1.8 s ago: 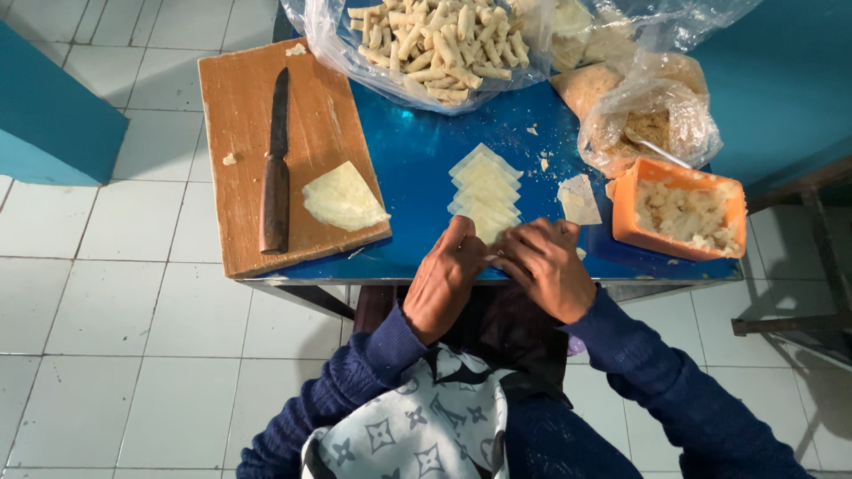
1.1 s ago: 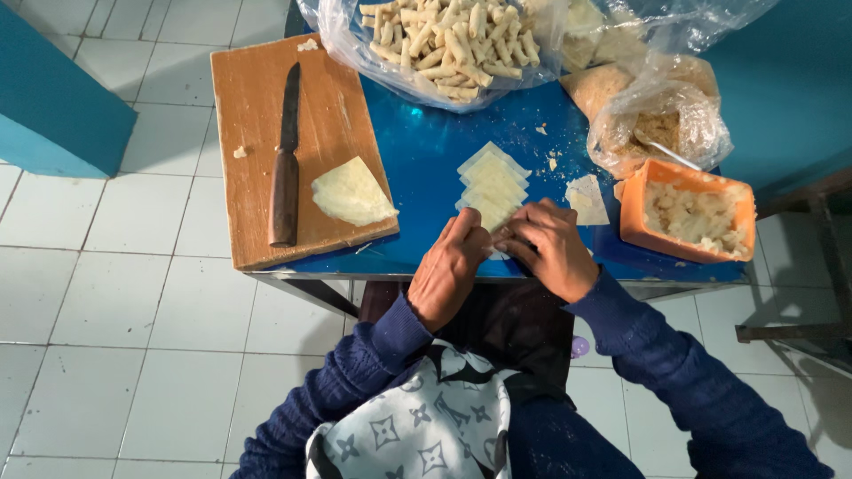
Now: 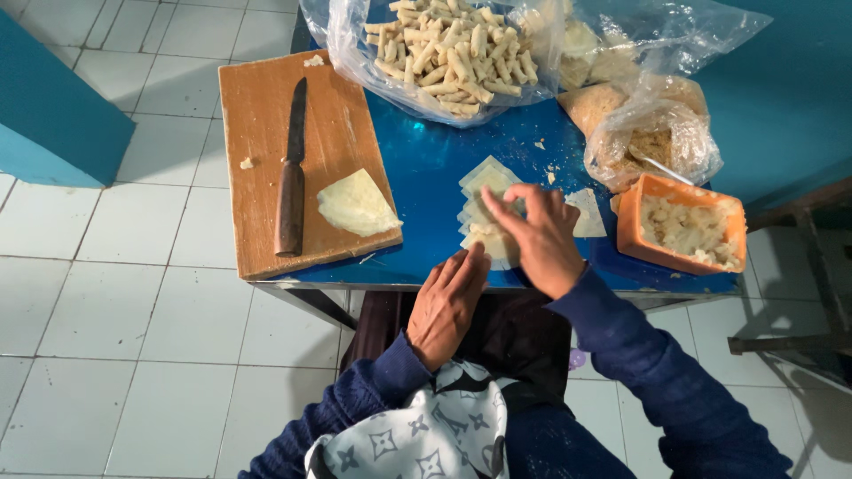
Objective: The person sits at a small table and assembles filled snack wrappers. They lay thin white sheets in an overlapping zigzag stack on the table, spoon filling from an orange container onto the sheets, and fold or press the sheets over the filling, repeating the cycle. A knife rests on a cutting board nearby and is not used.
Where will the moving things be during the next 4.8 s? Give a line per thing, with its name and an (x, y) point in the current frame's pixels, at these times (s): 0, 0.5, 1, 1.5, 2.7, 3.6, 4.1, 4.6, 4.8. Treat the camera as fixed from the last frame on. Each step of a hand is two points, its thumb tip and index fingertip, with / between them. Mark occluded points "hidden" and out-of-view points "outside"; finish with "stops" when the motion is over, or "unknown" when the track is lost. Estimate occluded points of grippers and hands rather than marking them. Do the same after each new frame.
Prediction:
white plastic spoon: (663, 169) (663, 169) (659, 170) (652, 150) (658, 155) (512, 249) (684, 162) (680, 169) (680, 169)
thin pastry wrapper: (487, 233) (485, 91) hidden hidden hidden hidden hidden hidden hidden
left hand: (481, 288)/(486, 255) (493, 293)/(496, 259) (474, 263)/(461, 249) (464, 252)/(465, 245) (472, 255)/(459, 233) (476, 255)/(471, 238) (486, 273)/(486, 243) (483, 279)/(487, 246) (484, 282)/(485, 246)
right hand: (520, 226)/(480, 189) (500, 88)/(511, 29) (683, 155)/(685, 156) (660, 149)/(656, 145) (677, 160)/(672, 152) (548, 264)/(533, 249) (709, 185)/(700, 180) (519, 262)/(526, 249) (517, 264)/(517, 248)

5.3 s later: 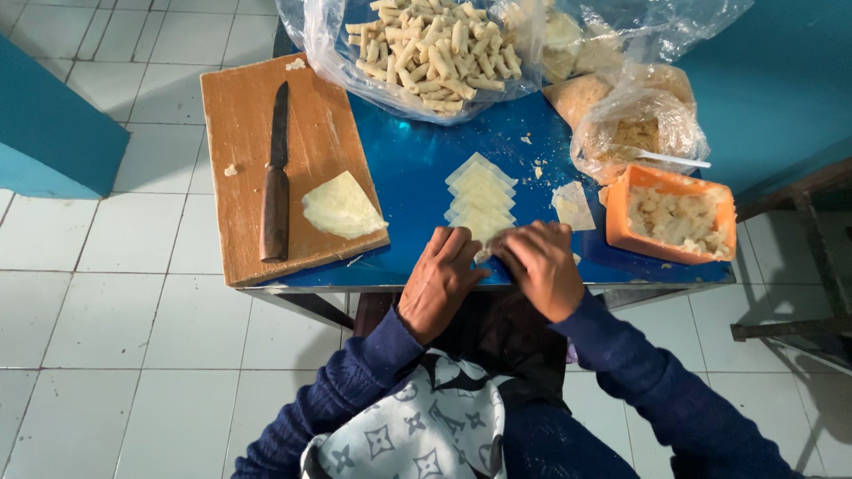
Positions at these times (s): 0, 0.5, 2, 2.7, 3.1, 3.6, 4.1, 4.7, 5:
white plastic spoon: (668, 157) (668, 157) (668, 157) (668, 157) (668, 157) (645, 154) (650, 144) stops
thin pastry wrapper: (485, 250) (484, 246) (478, 235) (482, 216) hidden hidden hidden hidden hidden
left hand: (484, 276)/(480, 245) (472, 240)/(475, 237) (471, 253)/(468, 231) (482, 276)/(481, 242) (481, 274)/(486, 243) (462, 250)/(450, 230) (460, 241)/(453, 234) (462, 241)/(455, 231) (459, 242)/(452, 222)
right hand: (500, 248)/(502, 246) (494, 246)/(490, 236) (501, 245)/(483, 223) (484, 221)/(469, 180) (514, 54)/(516, 3) (662, 147)/(660, 150) (666, 132)/(660, 144) (653, 141)/(652, 142) (664, 142)/(660, 137)

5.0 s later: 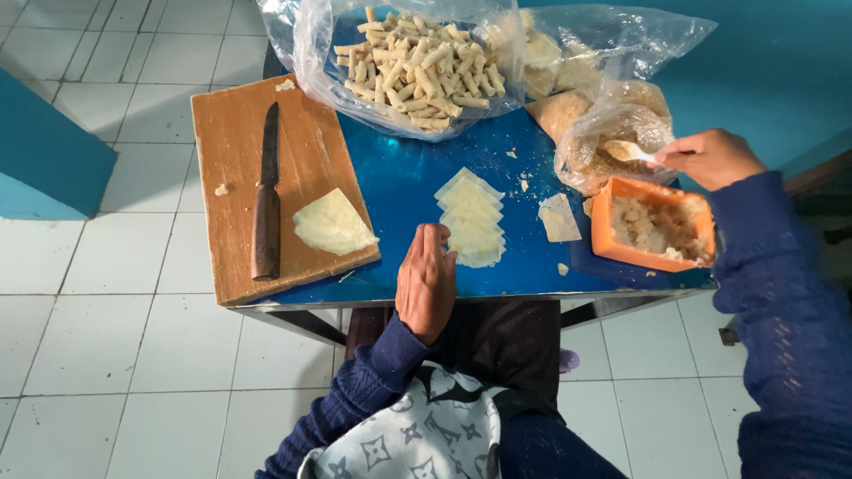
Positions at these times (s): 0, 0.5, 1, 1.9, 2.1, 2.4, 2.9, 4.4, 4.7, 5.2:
white plastic spoon: (632, 153) (505, 221) (488, 246) (637, 170) stops
thin pastry wrapper: (478, 242) (478, 242) (478, 242) (481, 247) (482, 245) (482, 244) (477, 241) (464, 238) (466, 221) (455, 201)
left hand: (451, 254)/(443, 234) (448, 249)/(444, 229) (457, 253)/(444, 223) (475, 272)/(469, 237) (475, 268)/(469, 241) (473, 262)/(469, 243) (462, 242)/(462, 238) (460, 240)/(461, 235) (463, 271)/(469, 240) (488, 285)/(482, 242)
right hand: (645, 153)/(642, 148) (535, 225)/(532, 222) (528, 254)/(516, 245) (505, 248)/(506, 244) (504, 253)/(505, 240) (499, 254)/(499, 237) (486, 241)/(483, 233) (484, 247)/(475, 230) (487, 236)/(462, 206) (459, 195)/(442, 157)

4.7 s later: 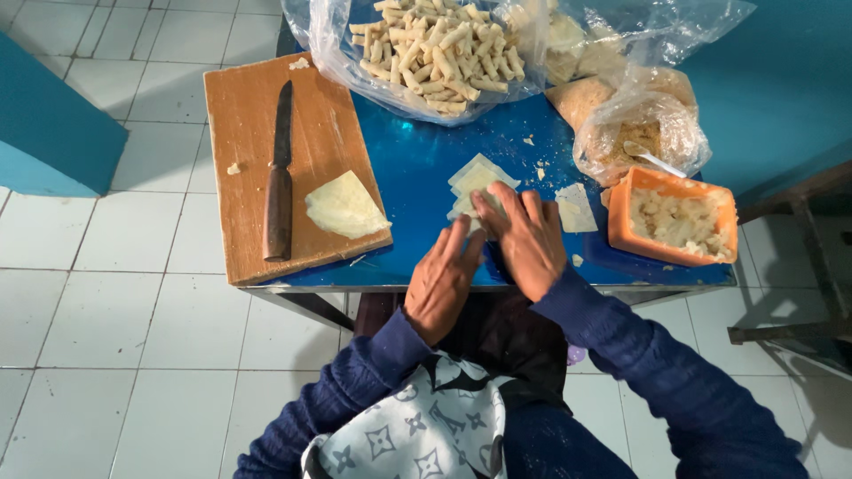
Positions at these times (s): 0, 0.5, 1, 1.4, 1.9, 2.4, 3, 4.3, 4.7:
white plastic spoon: (658, 161) (658, 161) (658, 161) (648, 153) (665, 156) (601, 173) (500, 225) (669, 164) (669, 164)
thin pastry wrapper: (479, 209) (474, 187) hidden hidden hidden hidden hidden hidden hidden
left hand: (472, 260)/(480, 229) (497, 275)/(493, 231) (498, 272)/(499, 239) (466, 234)/(451, 219) (458, 232)/(454, 222) (459, 229)/(457, 222) (462, 229)/(459, 212) (478, 244)/(475, 217) (478, 243)/(476, 220)
right hand: (498, 225)/(474, 194) (471, 182)/(456, 143) (674, 106)/(668, 113) (658, 150)/(656, 154) (660, 150)/(658, 144) (622, 178)/(602, 175) (535, 228)/(530, 223) (504, 240)/(501, 222) (496, 220)/(498, 216)

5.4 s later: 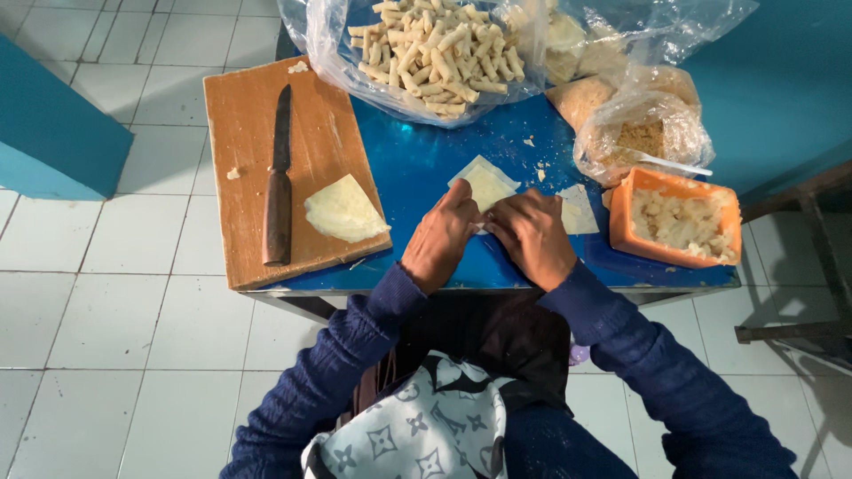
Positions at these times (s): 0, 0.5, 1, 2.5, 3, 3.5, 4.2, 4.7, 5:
white plastic spoon: (671, 164) (671, 164) (671, 164) (646, 146) (661, 143) (513, 202) (565, 179) (664, 156) (664, 156)
thin pastry wrapper: (481, 221) (481, 212) (484, 192) hidden hidden hidden hidden hidden hidden
left hand: (475, 227)/(474, 220) (475, 212)/(469, 213) (461, 237)/(470, 211) (471, 228)/(458, 211) (463, 220)/(458, 210) (463, 219)/(459, 201) (474, 217)/(466, 197) (481, 238)/(475, 205) (483, 238)/(479, 204)
right hand: (486, 225)/(490, 217) (486, 219)/(488, 209) (498, 214)/(478, 185) (661, 149)/(660, 152) (671, 141)/(672, 136) (543, 202)/(537, 198) (589, 201)/(584, 189) (527, 228)/(530, 216) (513, 221)/(519, 211)

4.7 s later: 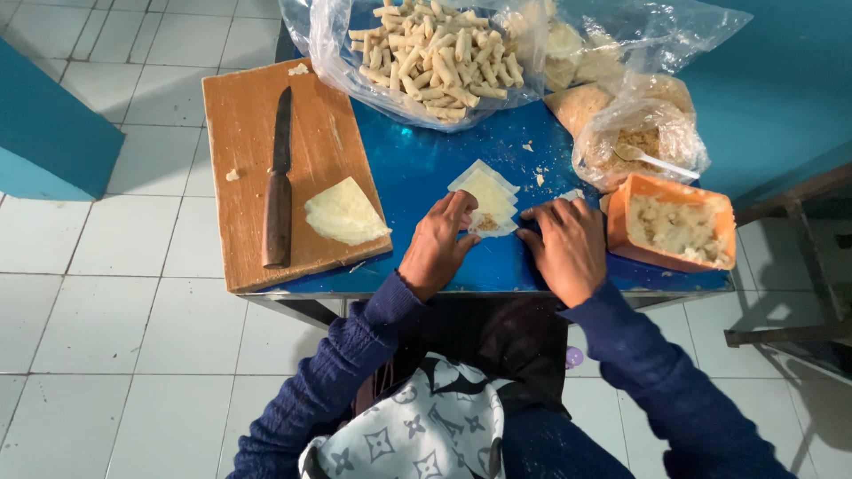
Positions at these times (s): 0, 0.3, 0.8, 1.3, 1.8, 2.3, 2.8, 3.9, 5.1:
left hand: (478, 241)/(473, 208) (480, 241)/(477, 207) (480, 242)/(478, 216) (470, 208)/(476, 205) (475, 212)/(474, 205) (472, 201)/(471, 199) (469, 204)/(471, 198) (470, 232)/(483, 205) (462, 206)/(461, 199)
right hand: (524, 232)/(527, 220) (510, 225)/(516, 215) (502, 219)/(505, 211) (491, 220)/(492, 213) (487, 215)/(492, 206) (488, 211)/(488, 202) (493, 208)/(489, 196) (552, 32)/(544, 10) (670, 152)/(671, 146)

